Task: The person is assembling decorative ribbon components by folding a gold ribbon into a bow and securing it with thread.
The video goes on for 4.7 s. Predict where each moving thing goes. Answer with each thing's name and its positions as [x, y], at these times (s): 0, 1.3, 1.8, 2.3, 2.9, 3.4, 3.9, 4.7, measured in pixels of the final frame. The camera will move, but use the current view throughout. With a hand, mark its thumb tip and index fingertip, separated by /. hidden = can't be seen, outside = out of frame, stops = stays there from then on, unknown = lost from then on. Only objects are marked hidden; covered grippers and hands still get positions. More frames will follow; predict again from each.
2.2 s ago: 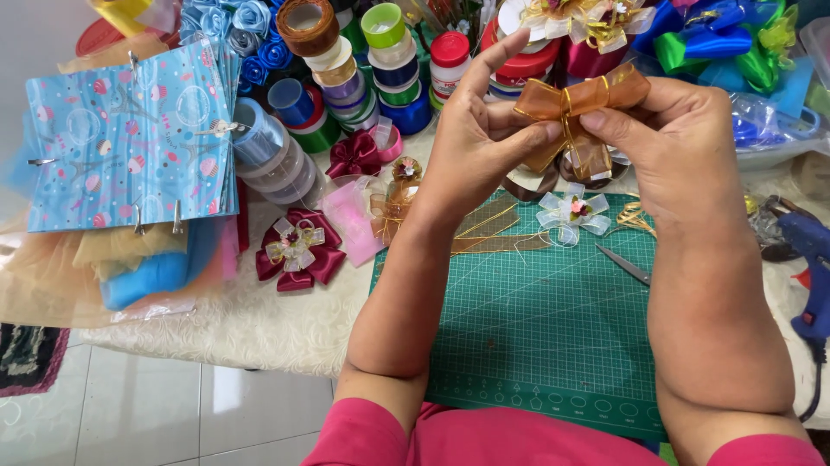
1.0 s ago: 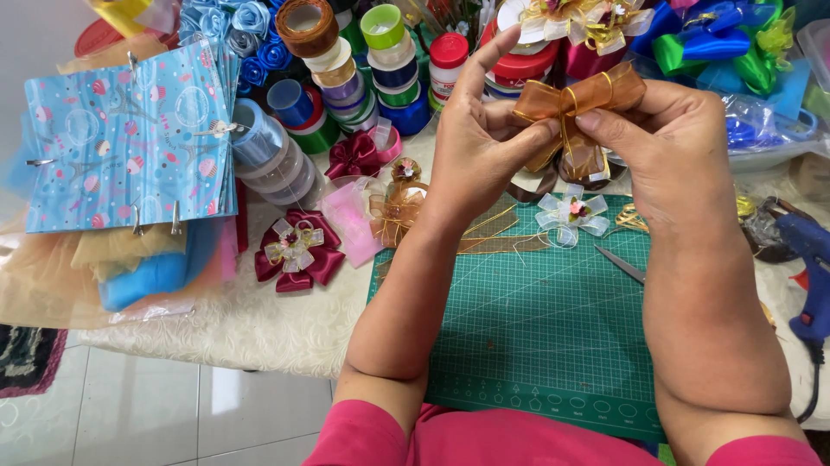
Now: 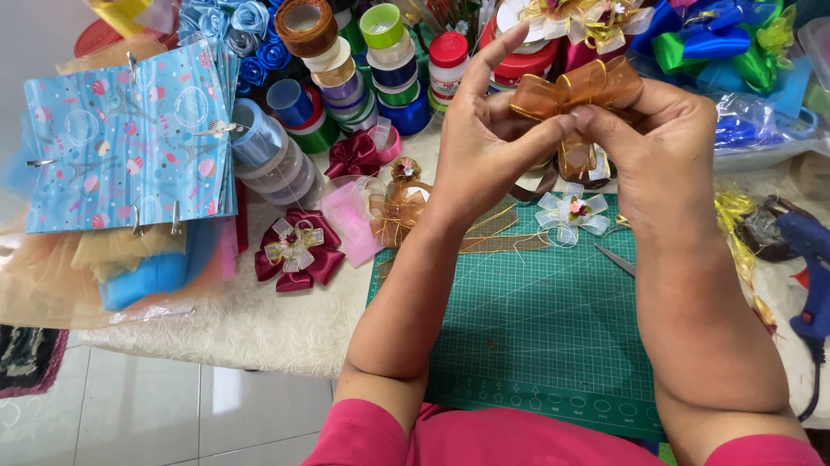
gold organza ribbon bow: [569, 101] [565, 100] [512, 87] [481, 85] [486, 73] [490, 78] [515, 83] [540, 92]
sewing needle with thread: [516, 247] [516, 247] [516, 247] hidden hidden [539, 177] hidden hidden
left hand: [569, 121]/[526, 26] [564, 120]/[517, 32] [503, 95]/[446, 25] [465, 84]/[415, 16] [478, 85]/[424, 13] [483, 88]/[425, 8] [506, 97]/[456, 11] [531, 108]/[484, 19]
right hand: [569, 109]/[576, 86] [568, 113]/[572, 91] [542, 169]/[537, 164] [526, 254]/[536, 258] [531, 246]/[534, 252] [551, 153]/[550, 147] [578, 86]/[535, 82] [561, 89]/[555, 80]

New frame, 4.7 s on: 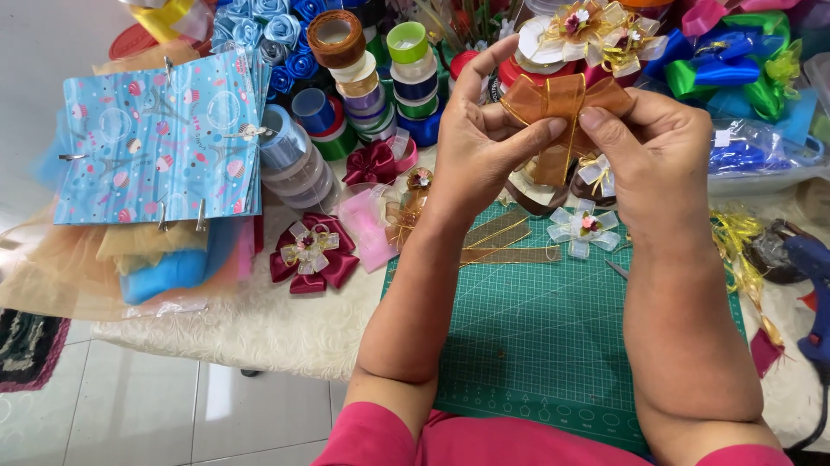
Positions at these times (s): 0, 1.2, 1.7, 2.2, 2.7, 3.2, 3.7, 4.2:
gold organza ribbon bow: [565, 111] [561, 108] [549, 106] [543, 101] [549, 102] [549, 104] [554, 112] [547, 112]
sewing needle with thread: hidden hidden hidden [572, 136] [563, 126] [563, 121] [568, 125] [561, 127]
left hand: [559, 125]/[515, 42] [560, 125]/[520, 43] [545, 117]/[496, 37] [542, 112]/[482, 30] [550, 115]/[495, 32] [552, 119]/[497, 33] [546, 124]/[509, 30] [552, 129]/[510, 38]
right hand: [586, 110]/[579, 101] [566, 120]/[563, 95] [604, 97]/[599, 89] [576, 133]/[583, 123] [577, 129]/[572, 120] [578, 129]/[570, 118] [580, 129]/[572, 122] [570, 127]/[565, 118]

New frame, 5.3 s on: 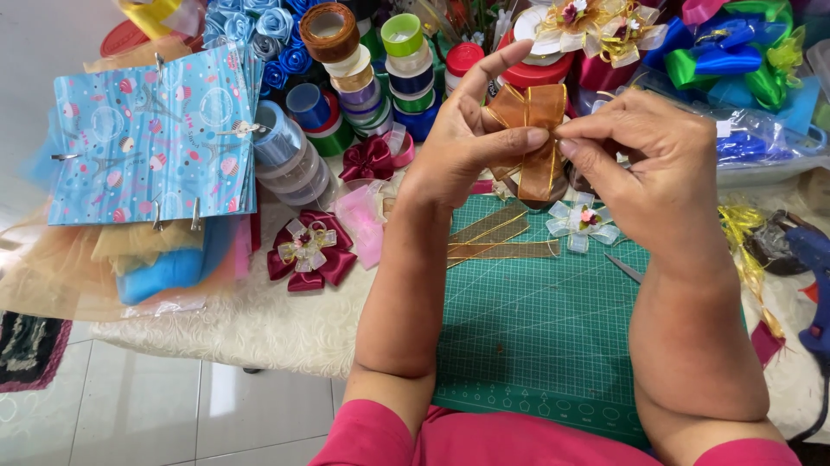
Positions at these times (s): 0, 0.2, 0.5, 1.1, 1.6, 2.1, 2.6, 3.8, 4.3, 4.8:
gold organza ribbon bow: [534, 123] [536, 121] [535, 118] [549, 123] [549, 131] [545, 139] [540, 144] [553, 153] stops
sewing needle with thread: [554, 135] [553, 135] [553, 136] [571, 139] [574, 148] hidden hidden hidden hidden hidden
left hand: [540, 137]/[527, 45] [540, 140]/[514, 41] [548, 141]/[508, 34] [545, 143]/[518, 32] [550, 146]/[525, 33] [539, 139]/[509, 30] [536, 138]/[507, 30] [554, 175]/[552, 62] [556, 173]/[550, 77] [561, 170]/[543, 74]
right hand: [561, 133]/[558, 130] [560, 132]/[558, 128] [564, 134]/[558, 128] [569, 146]/[568, 107] [578, 156]/[574, 69] [581, 142]/[552, 124] [570, 140]/[556, 122] [575, 179]/[565, 135] [578, 174]/[567, 139] [573, 181]/[559, 131]

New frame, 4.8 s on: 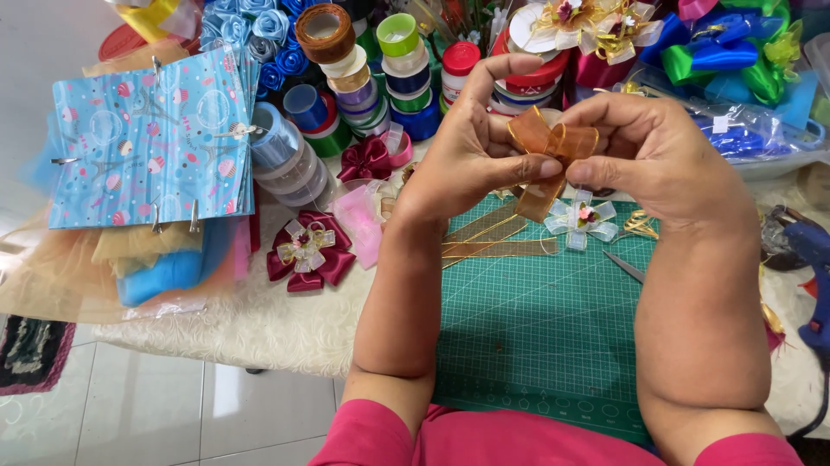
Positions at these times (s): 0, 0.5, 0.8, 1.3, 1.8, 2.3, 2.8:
gold organza ribbon bow: [552, 148] [552, 149] [557, 135] [573, 85] [556, 82] [540, 81] [540, 83]
sewing needle with thread: hidden hidden hidden hidden [595, 84] [567, 93] [565, 96]
left hand: [555, 168]/[536, 71] [557, 175]/[540, 55] [551, 158]/[536, 46] [577, 105]/[502, 33] [559, 96]/[471, 29] [551, 96]/[474, 31] [552, 100]/[480, 31]
right hand: [567, 178]/[553, 129] [555, 161]/[550, 151] [561, 142]/[550, 130] [594, 84]/[596, 80] [610, 79]/[618, 90] [548, 109]/[575, 91] [553, 105]/[574, 97]

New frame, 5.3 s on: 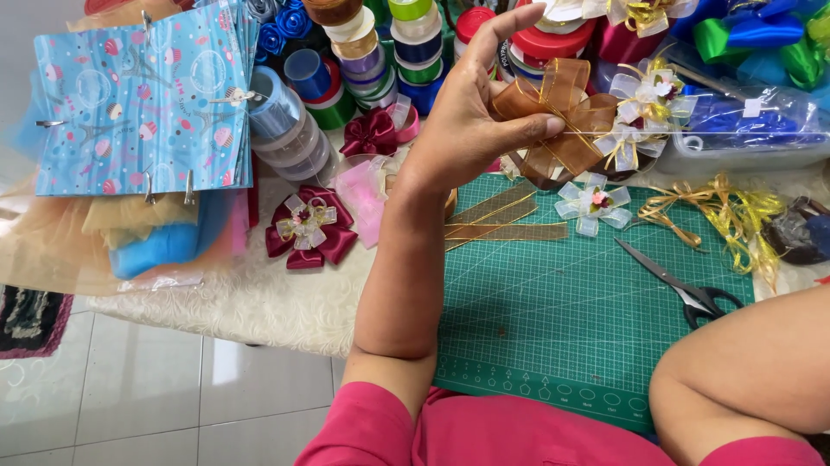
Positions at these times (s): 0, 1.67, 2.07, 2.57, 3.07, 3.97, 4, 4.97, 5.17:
gold organza ribbon bow: [558, 116] [558, 88] [547, 80] [549, 82] [556, 82] [566, 90] [567, 90] [582, 74] [583, 71]
left hand: [564, 124]/[540, 12] [559, 101]/outside [549, 94]/outside [555, 99]/outside [564, 100]/outside [572, 98]/outside [572, 99]/outside [587, 85]/outside [581, 82]/outside

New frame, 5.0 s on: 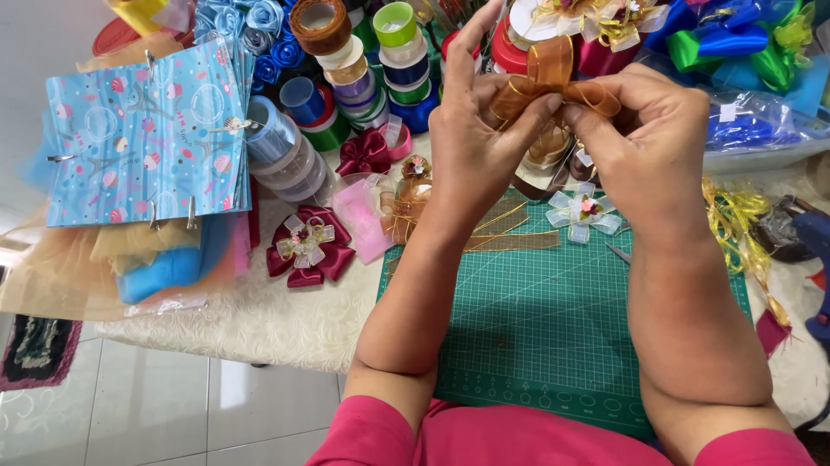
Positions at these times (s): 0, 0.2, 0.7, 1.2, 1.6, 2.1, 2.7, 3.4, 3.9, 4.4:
gold organza ribbon bow: [554, 89] [554, 86] [551, 96] [553, 103] [554, 98] [560, 94] [558, 97] [562, 105] stops
left hand: [559, 99]/[493, 6] [552, 97]/[489, 6] [547, 99]/[487, 8] [543, 107]/[501, 14] [541, 111]/[494, 10] [552, 105]/[490, 5] [548, 104]/[485, 10] [548, 111]/[505, 20] [549, 116]/[516, 23] [546, 119]/[518, 25]
right hand: [560, 102]/[565, 91] [559, 103]/[563, 89] [560, 111]/[556, 97] [565, 122]/[562, 105] [570, 114]/[570, 99] [565, 110]/[564, 97] [565, 110]/[564, 99] [575, 124]/[569, 107] [573, 124]/[567, 108] [571, 126]/[584, 92]

